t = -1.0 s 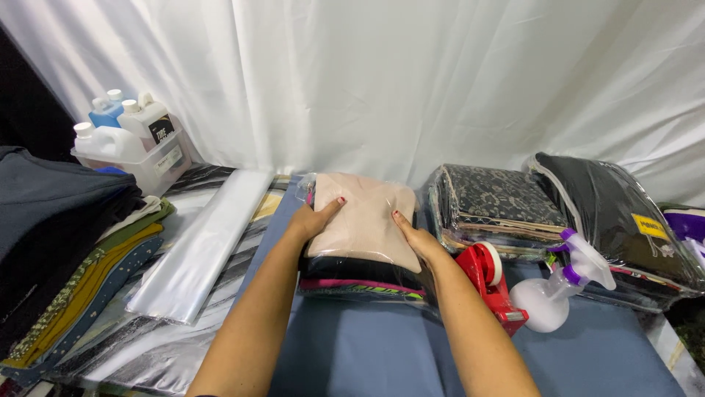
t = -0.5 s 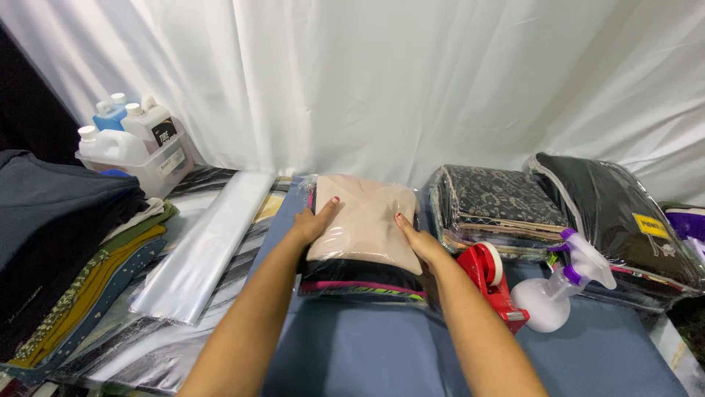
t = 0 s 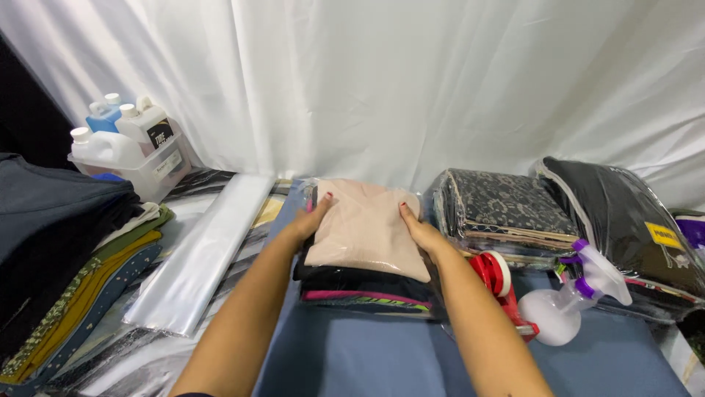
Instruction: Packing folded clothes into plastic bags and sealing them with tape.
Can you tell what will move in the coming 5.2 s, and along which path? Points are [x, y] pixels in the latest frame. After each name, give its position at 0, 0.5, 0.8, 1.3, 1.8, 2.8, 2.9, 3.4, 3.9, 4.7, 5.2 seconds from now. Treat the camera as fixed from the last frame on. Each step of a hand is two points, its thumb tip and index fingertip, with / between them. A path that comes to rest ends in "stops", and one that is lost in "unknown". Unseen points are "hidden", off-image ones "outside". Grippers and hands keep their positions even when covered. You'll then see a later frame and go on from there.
plastic-bagged clothes stack with beige top: [366, 245] [363, 246] [363, 247] [364, 245] [364, 244] [364, 255] stops
left hand: [326, 195]/[310, 200] [330, 202]/[318, 222] [329, 201]/[315, 223] [328, 200]/[305, 220] [329, 201]/[307, 218] [322, 236]/[317, 232] [320, 235]/[311, 235] [338, 194]/[326, 215] [340, 198]/[326, 216] [340, 196]/[326, 215] [372, 227]/[354, 188]
right hand: [404, 205]/[408, 220] [400, 206]/[396, 224] [400, 206]/[395, 226] [403, 206]/[413, 227] [407, 207]/[419, 223] [414, 256]/[424, 259] [421, 250]/[429, 260] [414, 207]/[408, 225] [416, 209]/[420, 238] [417, 208]/[420, 239] [433, 238]/[429, 247]

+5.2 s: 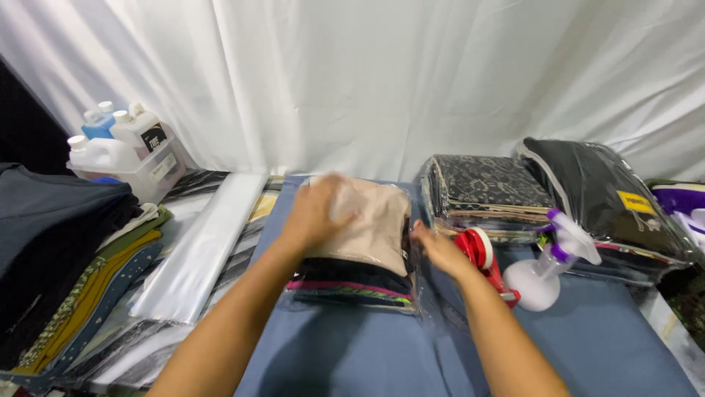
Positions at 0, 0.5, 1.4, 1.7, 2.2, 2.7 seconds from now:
left hand: [356, 215]/[339, 180] [393, 295]/[397, 260] [313, 282]/[277, 248] [265, 275]/[259, 274] [254, 284]/[250, 281] [303, 287]/[284, 264]
right hand: [417, 224]/[416, 234] [431, 308]/[441, 309] [424, 298]/[433, 282] [424, 297]/[438, 298] [430, 291]/[434, 293] [404, 310]/[426, 270]

